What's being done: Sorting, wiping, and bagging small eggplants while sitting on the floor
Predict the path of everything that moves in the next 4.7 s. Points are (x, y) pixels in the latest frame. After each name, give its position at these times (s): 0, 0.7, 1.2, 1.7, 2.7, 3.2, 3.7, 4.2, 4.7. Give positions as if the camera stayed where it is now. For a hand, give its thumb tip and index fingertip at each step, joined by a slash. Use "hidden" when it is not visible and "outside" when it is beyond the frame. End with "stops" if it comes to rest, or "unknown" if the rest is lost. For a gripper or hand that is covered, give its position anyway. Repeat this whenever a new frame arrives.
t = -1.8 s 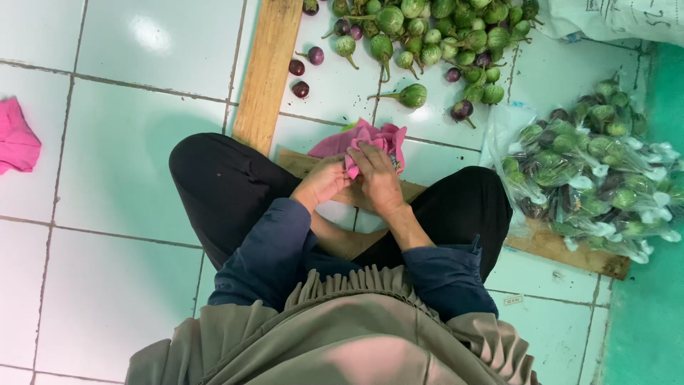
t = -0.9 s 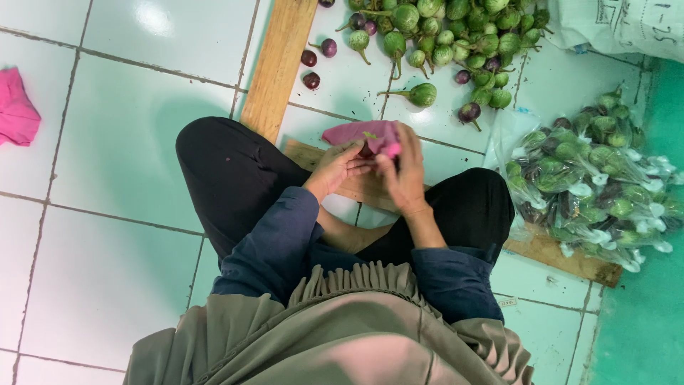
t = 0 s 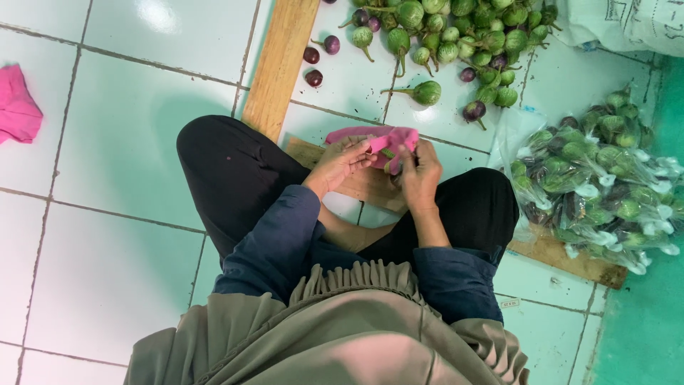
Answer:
pink cloth with floral patch: (376, 142) (376, 141) (378, 144) (375, 144) (399, 154) (388, 172) stops
small dark purple eggplant: hidden hidden hidden (371, 163) (368, 145) (442, 152) (532, 161) (530, 155) (456, 151)
small clear plastic bag: hidden hidden hidden hidden hidden hidden (513, 125) (484, 137) (396, 155)
left hand: (368, 144)/(369, 141) (373, 153)/(373, 150) (367, 151)/(369, 151) (376, 152)/(374, 145) (369, 144)/(370, 132) (442, 143)/(440, 129) (482, 158)/(511, 145) (476, 137)/(474, 135) (359, 148)/(357, 145)
right hand: (400, 149)/(401, 145) (379, 158)/(380, 152) (369, 159)/(367, 145) (378, 155)/(378, 144) (376, 188)/(387, 186) (425, 153)/(440, 131) (533, 154)/(537, 145) (531, 148)/(533, 136) (437, 139)/(446, 124)

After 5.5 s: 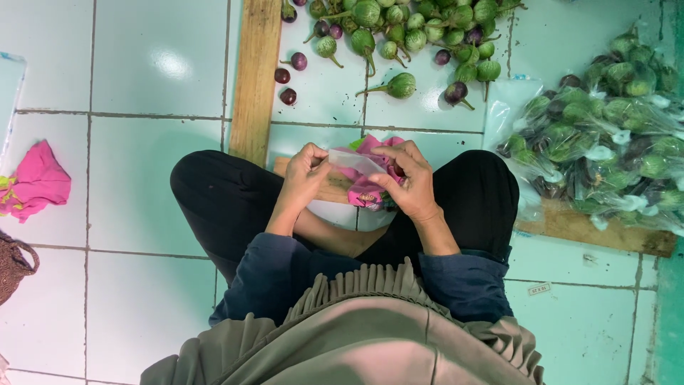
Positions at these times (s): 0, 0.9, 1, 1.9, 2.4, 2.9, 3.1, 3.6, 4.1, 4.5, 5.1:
small dark purple eggplant: (398, 169) (405, 169) (406, 168) (411, 141) (373, 160) (365, 147) (362, 142) (355, 130) (373, 92) (386, 62) hidden
small clear plastic bag: (355, 163) (364, 167) (364, 166) (367, 157) (354, 157) (356, 162) (362, 161) (356, 118) (373, 72) (382, 67) (377, 80)
left hand: (333, 163)/(330, 159) (358, 173)/(351, 176) (363, 179)/(348, 179) (362, 169)/(356, 167) (364, 169)/(359, 168) (373, 172)/(371, 162) (372, 167)/(371, 163) (363, 105)/(366, 110) (365, 63)/(365, 68) (372, 65)/(375, 67) (367, 79)/(365, 88)
right hand: (367, 176)/(375, 149) (381, 159)/(381, 161) (380, 160)/(382, 162) (408, 146)/(411, 122) (370, 168)/(371, 144) (370, 168)/(359, 156) (375, 161)/(366, 156) (379, 104)/(364, 100) (381, 54)/(369, 42) (391, 46)/(381, 33) (395, 38)/(383, 33)

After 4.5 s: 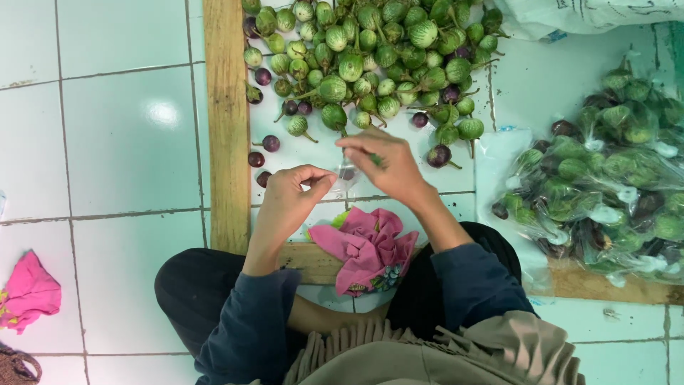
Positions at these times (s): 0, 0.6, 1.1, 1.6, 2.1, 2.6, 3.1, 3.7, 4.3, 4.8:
small dark purple eggplant: (346, 172) hidden hidden hidden hidden hidden hidden hidden hidden (332, 214)
small clear plastic bag: (342, 178) (341, 195) (352, 197) (344, 216) (345, 210) (352, 204) (344, 203) (350, 202) (351, 204) (322, 206)
small green eggplant: hidden hidden (385, 142) (356, 209) (346, 212) (345, 206) (339, 198) (346, 196) (347, 204) (336, 211)
small pale green eggplant: hidden hidden (360, 120) (360, 120) (360, 120) (360, 120) (360, 120) (359, 142) (359, 178) (381, 194)
left hand: (331, 180)/(335, 177) (327, 196)/(327, 201) (338, 204)/(339, 200) (337, 208)/(338, 202) (329, 208)/(335, 202) (325, 215)/(347, 219) (316, 205)/(340, 187) (323, 207)/(347, 181) (329, 204)/(346, 183) (288, 201)/(296, 190)
right hand: (350, 150)/(336, 141) (363, 107)/(350, 104) (387, 148)/(385, 128) (354, 214)/(365, 189) (351, 211)/(357, 188) (397, 134)/(392, 113) (363, 125)/(354, 103) (366, 129)/(354, 116) (367, 184)/(346, 164) (383, 198)/(383, 181)

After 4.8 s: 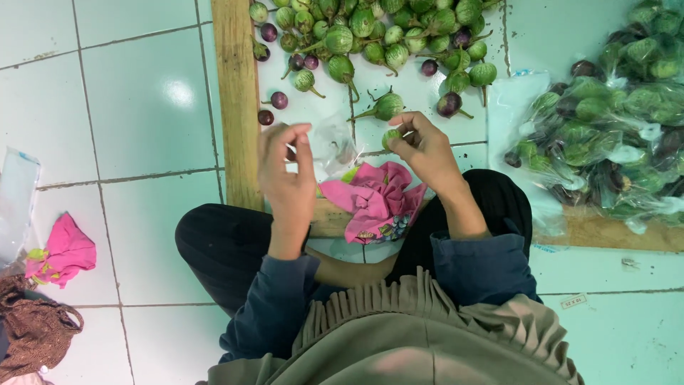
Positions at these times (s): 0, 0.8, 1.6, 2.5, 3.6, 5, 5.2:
pink cloth with floral patch: (374, 200) (374, 200) (363, 219) (368, 216) (374, 207) (373, 215) (373, 215)
small clear plastic bag: (333, 148) (329, 170) stops
small green eggplant: (348, 155) (336, 165) stops
small pale green eggplant: (392, 139) (365, 197) hidden hidden (353, 191) (362, 187) (371, 189)
left hand: (300, 137)/(307, 125) (362, 188)/(363, 181) (353, 196)/(359, 189) (363, 203)/(348, 176) (342, 189)/(349, 185) (361, 194)/(355, 178) (370, 199)/(360, 180)
right hand: (394, 142)/(394, 125) (366, 182)/(362, 180) (352, 213)/(343, 196) (360, 194)/(354, 191) (381, 169)/(381, 168) (358, 188)/(358, 185) (368, 178)/(368, 176)

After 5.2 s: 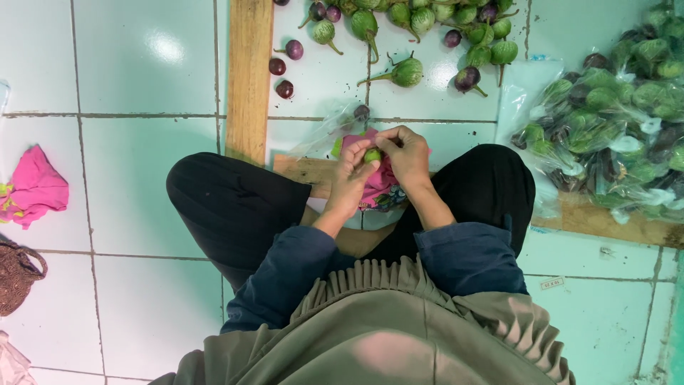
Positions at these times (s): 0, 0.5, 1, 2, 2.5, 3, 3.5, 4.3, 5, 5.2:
pink cloth with floral patch: (377, 176) (380, 164) (370, 174) (370, 174) (370, 174) (373, 167) (370, 172) (387, 178) (380, 163) (382, 160)
small dark purple eggplant: (361, 112) (361, 112) (361, 112) (365, 128) (340, 113) (316, 99) (325, 104) stops
small clear plastic bag: (336, 127) (336, 127) (336, 127) (360, 127) (365, 123) (313, 112) (321, 127) stops
small green eggplant: (346, 121) (346, 121) (346, 121) hidden hidden (308, 107) (311, 116) stops
small pale green eggplant: (372, 156) (362, 157) (367, 157) (351, 153) (332, 135) (314, 119) (322, 128) stops
small purple eggplant with stem: (452, 38) (452, 38) (452, 38) (452, 38) (452, 38) (452, 38) (452, 38) (451, 38) (348, 129) (356, 135)
left hand: (377, 160)/(368, 140) (367, 164)/(353, 142) (342, 170)/(340, 149) (347, 128)/(351, 122) (349, 128)/(354, 126) (301, 96)/(309, 88) (431, 58)/(438, 50) (449, 48)/(454, 27) (346, 133)/(345, 129) (362, 149)/(367, 147)
right hand: (377, 139)/(377, 136) (414, 124)/(407, 120) (368, 140)/(367, 145) (352, 164)/(353, 155) (362, 130)/(366, 134) (394, 139)/(401, 125) (390, 144)/(390, 144) (375, 153)/(375, 161) (398, 136)/(393, 133) (367, 156)/(364, 132)

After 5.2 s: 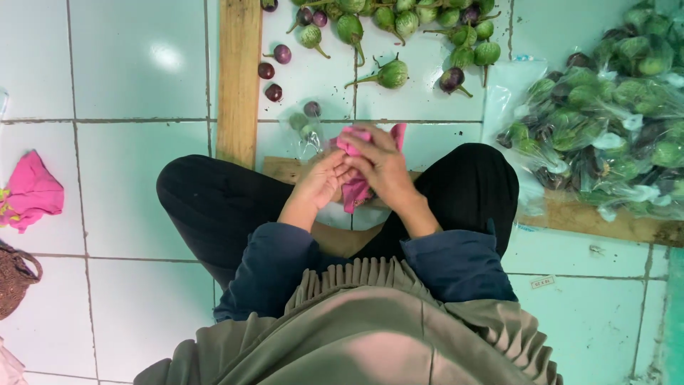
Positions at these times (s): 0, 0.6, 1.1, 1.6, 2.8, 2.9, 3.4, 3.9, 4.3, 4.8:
pink cloth with floral patch: (361, 163) (381, 170) (374, 161) (374, 173) (371, 174) (372, 171) (375, 159) stops
small clear plastic bag: (305, 130) (305, 130) (305, 130) (305, 130) (305, 130) (305, 130) (305, 130) (313, 145) (316, 142) (313, 133)
small purple eggplant with stem: (337, 138) (359, 157) (366, 174) (351, 160) (366, 183) (365, 182) (352, 173) (338, 195) (325, 187) (310, 152)
left hand: (343, 152)/(348, 150) (363, 165)/(361, 144) (382, 176)/(376, 159) (362, 168)/(354, 145) (373, 194)/(353, 142) (371, 195)/(354, 147) (356, 191)/(338, 150) (317, 194)/(301, 159) (313, 181)/(313, 163) (299, 172)/(300, 154)
right hand: (344, 158)/(340, 135) (413, 143)/(400, 126) (376, 148)/(403, 124) (364, 150)/(364, 144) (364, 157)/(362, 148) (375, 152)/(373, 141) (358, 166)/(355, 156) (340, 206)/(337, 181) (329, 195)/(327, 176) (315, 166)/(318, 136)

